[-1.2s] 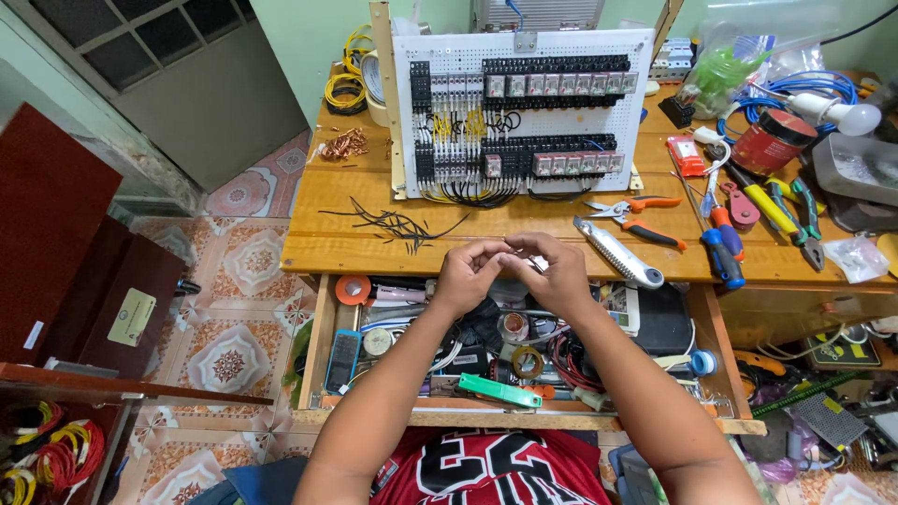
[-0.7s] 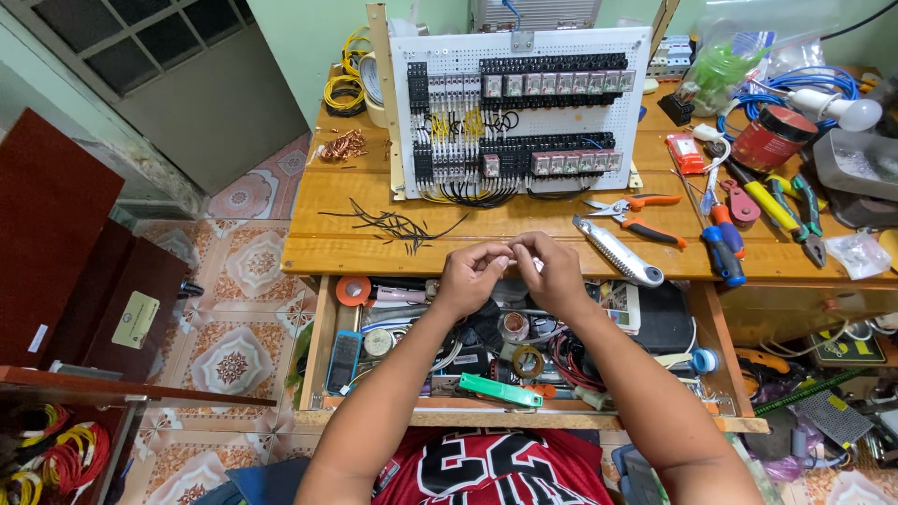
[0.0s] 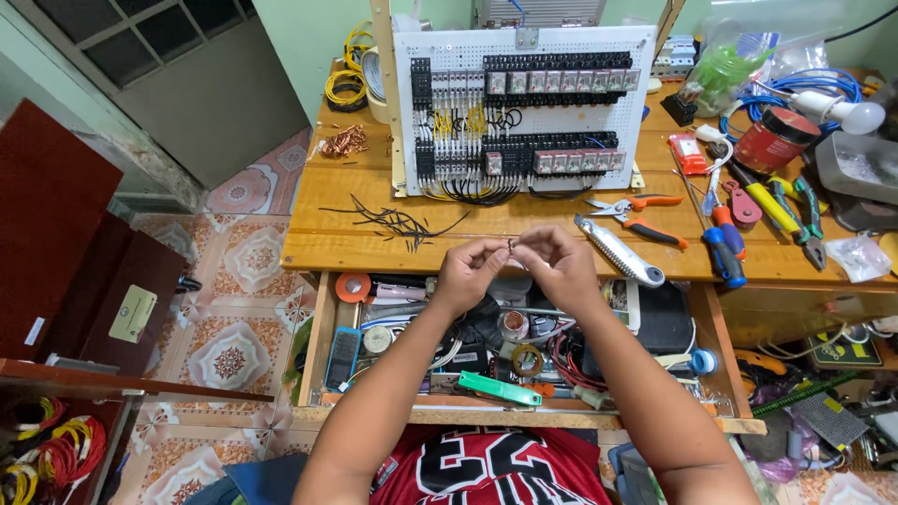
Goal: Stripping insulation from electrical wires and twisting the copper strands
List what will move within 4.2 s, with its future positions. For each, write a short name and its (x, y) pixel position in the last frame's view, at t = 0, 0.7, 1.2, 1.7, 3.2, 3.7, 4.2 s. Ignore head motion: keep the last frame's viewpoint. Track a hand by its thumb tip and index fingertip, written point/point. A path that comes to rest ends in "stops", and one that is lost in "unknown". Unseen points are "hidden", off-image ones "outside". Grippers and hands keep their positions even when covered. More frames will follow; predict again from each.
short black wire with copper strands: (509, 247) (509, 244) (517, 249) (509, 249) (492, 269) (507, 256) (506, 254)
left hand: (509, 252)/(517, 247) (506, 257)/(516, 248) (508, 259)/(523, 251) (509, 258)/(524, 248) (508, 271)/(510, 274) (509, 262)/(508, 270) (501, 246)/(497, 245)
right hand: (517, 250)/(521, 234) (514, 253)/(508, 246) (525, 249)/(516, 245) (510, 254)/(505, 239) (435, 226)/(431, 215) (513, 249)/(514, 259) (518, 261)/(514, 263)

